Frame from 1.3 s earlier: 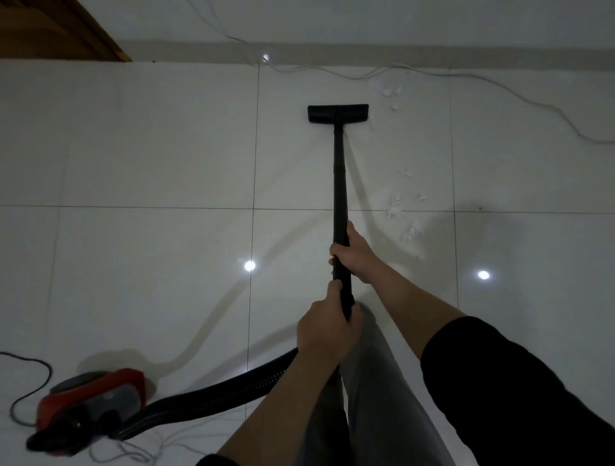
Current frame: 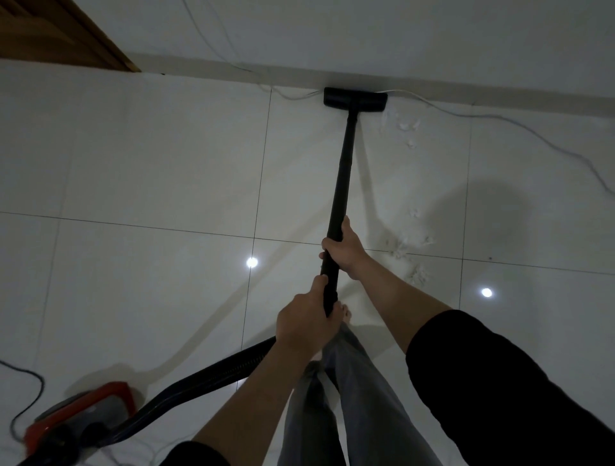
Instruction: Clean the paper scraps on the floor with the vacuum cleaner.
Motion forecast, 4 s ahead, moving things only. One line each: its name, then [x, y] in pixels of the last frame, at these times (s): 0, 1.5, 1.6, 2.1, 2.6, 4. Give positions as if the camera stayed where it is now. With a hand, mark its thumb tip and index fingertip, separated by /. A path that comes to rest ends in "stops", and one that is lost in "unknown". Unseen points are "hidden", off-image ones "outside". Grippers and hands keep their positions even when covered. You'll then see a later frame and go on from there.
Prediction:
black vacuum wand with hose and floor nozzle: [338, 211] [394, 226] [400, 224] [424, 229] [451, 223] [490, 351]
left hand: [340, 298]/[325, 274] [407, 322]/[392, 298] [415, 318]/[400, 294] [448, 318]/[429, 296] [481, 307]/[459, 284] outside/[509, 433]
right hand: [324, 244]/[338, 218] [378, 257]/[389, 234] [385, 255]/[390, 235] [409, 257]/[413, 238] [433, 248]/[433, 230] [457, 357]/[450, 329]

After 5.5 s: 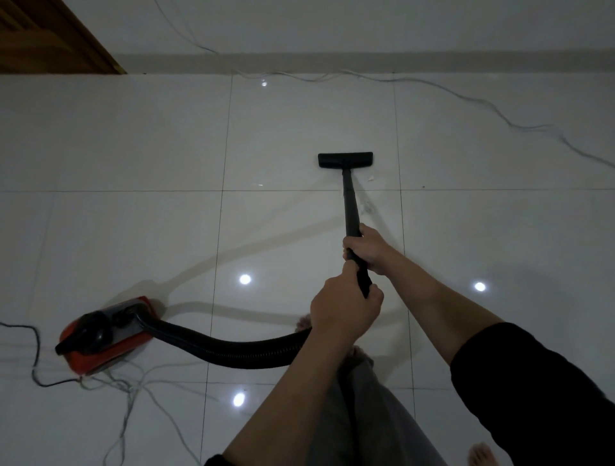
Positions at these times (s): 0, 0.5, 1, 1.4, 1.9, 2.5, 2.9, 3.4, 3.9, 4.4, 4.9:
black vacuum wand with hose and floor nozzle: [353, 223] [365, 265] [376, 310] [376, 345] [370, 405] outside outside outside outside [464, 413] [437, 345]
left hand: [374, 280]/[361, 270] [388, 335]/[372, 323] [402, 403]/[386, 386] [402, 446]/[384, 420] outside outside outside outside outside outside [482, 457]/[461, 431]
right hand: [344, 246]/[345, 237] [349, 283]/[351, 272] [357, 322]/[360, 308] [358, 353]/[361, 334] [354, 405]/[357, 389] outside/[353, 452] outside outside outside [446, 427]/[442, 403] [423, 372]/[426, 335]

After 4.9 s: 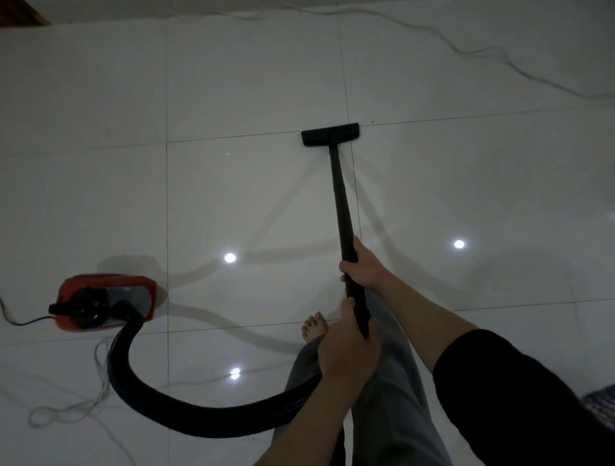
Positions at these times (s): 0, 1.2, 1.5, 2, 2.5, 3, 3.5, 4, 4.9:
black vacuum wand with hose and floor nozzle: [346, 233] [350, 112] [340, 83] [324, 34] outside outside outside outside [177, 83]
red and black vacuum canister: [106, 302] [106, 302] [106, 302] [106, 302] [106, 302] [106, 302] [71, 55] [4, 98] outside
left hand: [372, 313]/[359, 299] [374, 161]/[358, 155] [359, 127]/[349, 124] [340, 67]/[330, 67] [328, 21]/[313, 23] outside/[308, 2] outside outside [145, 117]/[145, 116]
right hand: [340, 265]/[348, 236] [343, 152]/[354, 130] [331, 127]/[339, 110] [319, 81]/[326, 69] [309, 43]/[318, 33] [302, 24]/[312, 17] [272, 1]/[285, 4] [221, 26]/[229, 27] [180, 117]/[193, 115]

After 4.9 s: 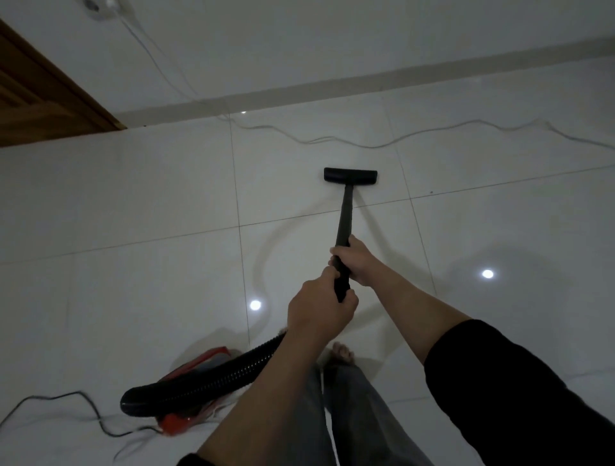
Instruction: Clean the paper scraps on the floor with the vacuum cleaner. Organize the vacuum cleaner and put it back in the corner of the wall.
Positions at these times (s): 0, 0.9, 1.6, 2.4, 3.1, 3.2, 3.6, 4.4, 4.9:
black vacuum wand with hose and floor nozzle: [344, 233] [229, 334] [116, 449] outside outside outside outside outside outside
red and black vacuum canister: [197, 389] [178, 380] [188, 400] stops
left hand: [350, 286]/[340, 278] [188, 407]/[188, 392] outside outside outside outside outside outside outside
right hand: [331, 252]/[334, 244] [220, 333]/[246, 317] [114, 421]/[148, 396] outside outside outside outside outside outside

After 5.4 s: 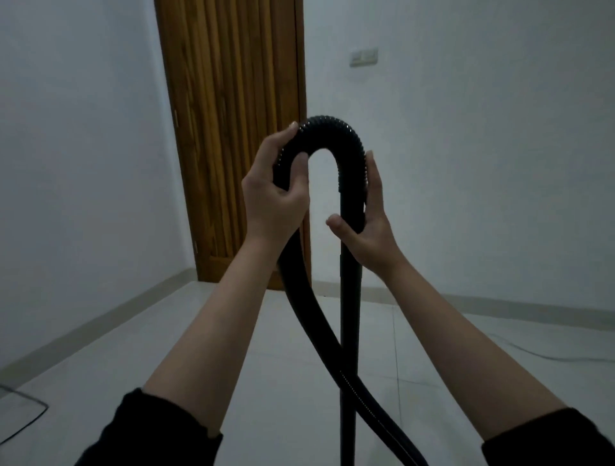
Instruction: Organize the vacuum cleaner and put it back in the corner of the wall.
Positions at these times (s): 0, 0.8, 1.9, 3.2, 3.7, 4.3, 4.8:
black vacuum wand with hose and floor nozzle: [351, 288] [354, 309] [360, 326] [369, 345] [357, 346] [354, 356] [352, 356]
left hand: [304, 156]/[294, 131] [306, 142]/[299, 116] [308, 209]/[295, 142] [331, 291]/[298, 256] [337, 331]/[310, 286] [334, 343]/[300, 306] [324, 327]/[288, 290]
right hand: [324, 210]/[369, 156] [286, 258]/[374, 164] [323, 342]/[373, 258] [340, 352]/[390, 300] [326, 351]/[369, 294] [336, 351]/[372, 302] [322, 380]/[364, 310]

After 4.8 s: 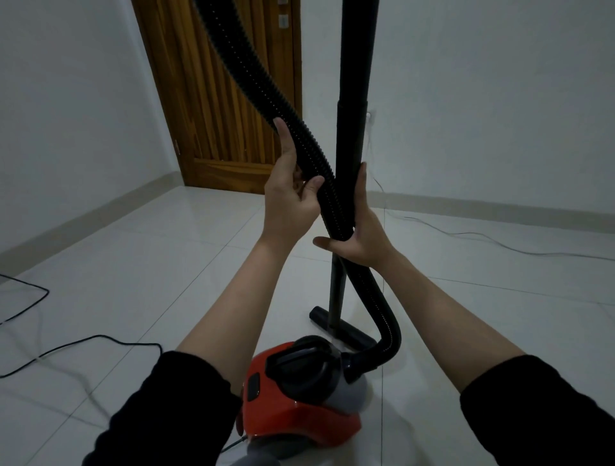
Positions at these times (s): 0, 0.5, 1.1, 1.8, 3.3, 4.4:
black vacuum wand with hose and floor nozzle: [346, 207] [354, 201] [352, 213] [355, 213] [361, 207] [366, 207]
left hand: [315, 175]/[272, 126] [327, 184]/[287, 137] [291, 365]/[268, 341] [294, 415]/[247, 389] [309, 416]/[256, 383] [310, 414]/[260, 382]
right hand: [312, 234]/[363, 160] [325, 214]/[375, 148] [326, 220]/[370, 155] [329, 214]/[375, 151] [335, 207]/[383, 148] [344, 206]/[389, 149]

